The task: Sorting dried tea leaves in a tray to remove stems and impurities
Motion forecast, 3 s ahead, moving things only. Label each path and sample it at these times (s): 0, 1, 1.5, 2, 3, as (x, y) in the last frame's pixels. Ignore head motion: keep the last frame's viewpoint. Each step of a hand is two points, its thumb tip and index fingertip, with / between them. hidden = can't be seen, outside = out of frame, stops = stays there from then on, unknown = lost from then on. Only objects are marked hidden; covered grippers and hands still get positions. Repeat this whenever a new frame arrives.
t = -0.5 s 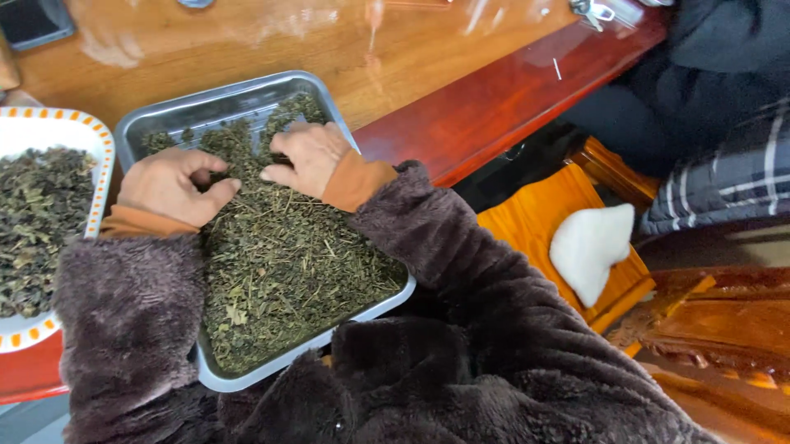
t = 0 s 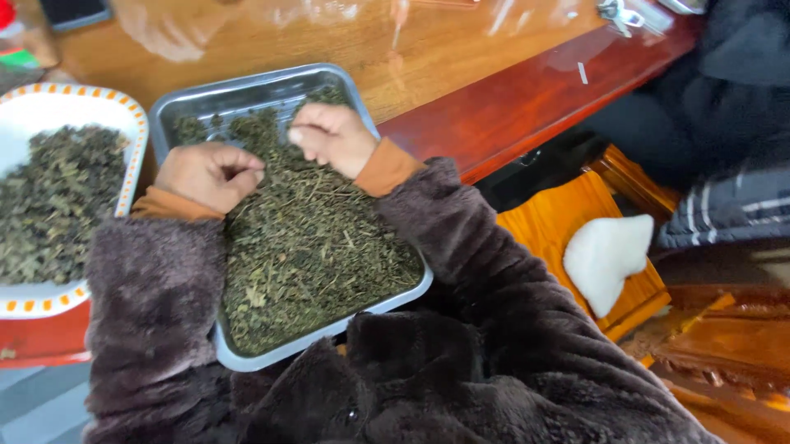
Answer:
left hand: (257, 175)/(261, 167) (226, 268)/(182, 295) unknown
right hand: (291, 133)/(293, 140) (288, 176)/(293, 160) (276, 163)/(280, 167) (282, 156)/(284, 153) (282, 148)/(301, 150)

